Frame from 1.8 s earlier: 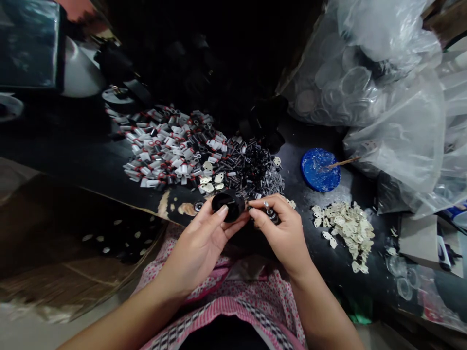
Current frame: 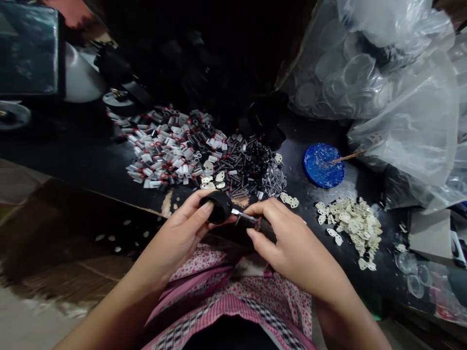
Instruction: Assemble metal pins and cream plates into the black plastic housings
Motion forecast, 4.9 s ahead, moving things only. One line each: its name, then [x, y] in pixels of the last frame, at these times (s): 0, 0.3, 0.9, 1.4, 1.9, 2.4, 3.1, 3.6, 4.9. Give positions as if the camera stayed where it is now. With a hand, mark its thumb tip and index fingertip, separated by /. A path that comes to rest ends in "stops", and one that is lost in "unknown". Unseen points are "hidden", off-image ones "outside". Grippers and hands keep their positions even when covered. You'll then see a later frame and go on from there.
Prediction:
round black plastic housing: [217, 206] [225, 215] [224, 206] [221, 205] [224, 205] [245, 206] [246, 208] [247, 209] [239, 198]
small metal-tipped screwdriver: [253, 221] [253, 225] [259, 207] [252, 203] [257, 212] [261, 220] [255, 225] [257, 226] [261, 223]
left hand: [217, 199]/[222, 195] [222, 210]/[230, 206] [225, 206]/[228, 196] [223, 203]/[226, 195] [226, 201]/[231, 195] [242, 217]/[242, 202] [245, 218]/[245, 205] [246, 219]/[246, 206] [231, 202]/[235, 198]
right hand: [251, 229]/[242, 216] [247, 230]/[243, 225] [260, 207]/[260, 208] [257, 203]/[256, 204] [249, 209]/[248, 212] [253, 210]/[251, 216] [251, 214]/[252, 223] [252, 213]/[252, 221] [253, 221]/[248, 221]

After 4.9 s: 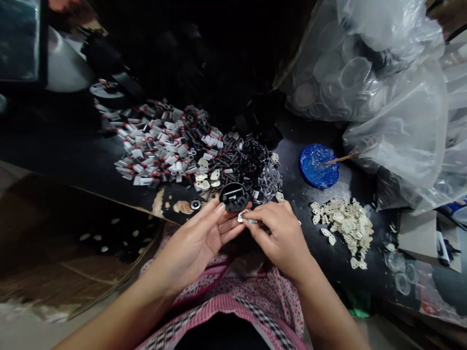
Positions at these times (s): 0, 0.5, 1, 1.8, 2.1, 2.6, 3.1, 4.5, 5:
round black plastic housing: [234, 197] [240, 204] [242, 206] [239, 214] [236, 212] hidden hidden hidden hidden
round black plastic housing: hidden hidden hidden hidden hidden hidden [128, 90] [188, 201] [183, 187]
small metal-tipped screwdriver: [256, 223] [259, 225] [262, 227] [253, 240] [256, 235] [243, 220] [252, 211] [229, 172] [227, 195]
left hand: [226, 202]/[230, 197] [236, 213]/[238, 203] [240, 216]/[242, 202] [241, 215]/[233, 212] [240, 210]/[234, 206] [82, 222]/[75, 206] [152, 102]/[133, 76] [184, 202]/[183, 190] [186, 186]/[186, 180]
right hand: [248, 221]/[243, 221] [253, 217]/[247, 220] [258, 219]/[250, 223] [246, 226]/[240, 233] [245, 225]/[237, 228] [226, 213]/[215, 217] [239, 205]/[230, 205] [231, 171]/[231, 171] [214, 194]/[209, 196]

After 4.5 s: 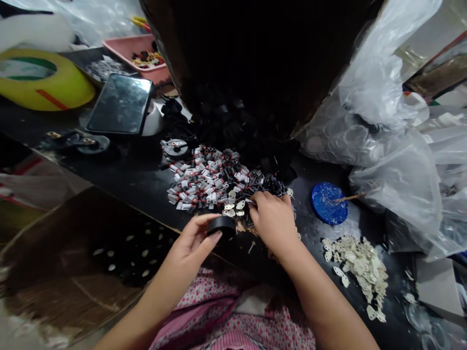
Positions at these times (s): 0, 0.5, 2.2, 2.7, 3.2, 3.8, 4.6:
round black plastic housing: [221, 227] [222, 216] [233, 222] [241, 228] [248, 233] [251, 233] [276, 236]
small metal-tipped screwdriver: [252, 203] [252, 225] [280, 230] [283, 241] [345, 216] [353, 222] [316, 245]
small white and red plastic insert: hidden hidden [255, 227] [260, 240] [335, 214] [334, 213] [292, 234]
left hand: [219, 229]/[218, 217] [224, 215]/[224, 210] [233, 222]/[238, 220] unknown
right hand: [254, 202]/[253, 203] [242, 223]/[237, 224] [262, 226]/[257, 224] [262, 239]/[264, 241] [340, 214]/[340, 214] [338, 214]/[339, 218] [297, 236]/[296, 238]

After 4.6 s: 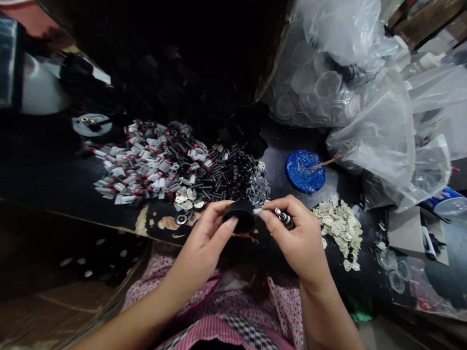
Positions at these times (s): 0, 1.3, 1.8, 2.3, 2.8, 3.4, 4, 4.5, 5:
round black plastic housing: [239, 216] [207, 219] [212, 216] [214, 224] [215, 234] [210, 226] [206, 224] [196, 224] [201, 217]
small metal-tipped screwdriver: [284, 219] [243, 209] [249, 224] [252, 227] [253, 233] [237, 239] [236, 231] [236, 217] [238, 221]
left hand: [237, 216]/[237, 205] [207, 216]/[212, 206] [213, 212]/[217, 203] [212, 219]/[217, 211] [210, 225]/[217, 217] [213, 220]/[215, 209] [207, 218]/[212, 211] [189, 220]/[192, 211] [204, 216]/[208, 209]
right hand: [262, 212]/[261, 215] [241, 207]/[241, 210] [238, 218]/[234, 216] [232, 222]/[229, 222] [225, 236]/[231, 237] [231, 228]/[225, 231] [231, 241]/[223, 231] [237, 220]/[234, 220] [230, 219]/[227, 222]

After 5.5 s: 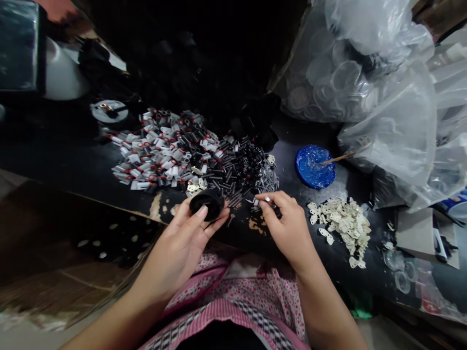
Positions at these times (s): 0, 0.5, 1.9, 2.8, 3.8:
round black plastic housing: [206, 206] [210, 205] [240, 208] [267, 216] [247, 207]
small metal-tipped screwdriver: [273, 205] [249, 204] [253, 221] [297, 219] [267, 229]
cream plate: hidden hidden hidden [288, 215] [254, 214]
left hand: [211, 202]/[214, 196] [215, 201]/[220, 193] [239, 221]/[238, 206] [258, 218]/[264, 214] [241, 216]/[243, 206]
right hand: [259, 203]/[252, 201] [245, 203]/[245, 206] [248, 213]/[244, 219] [290, 218]/[287, 211] [260, 220]/[252, 222]

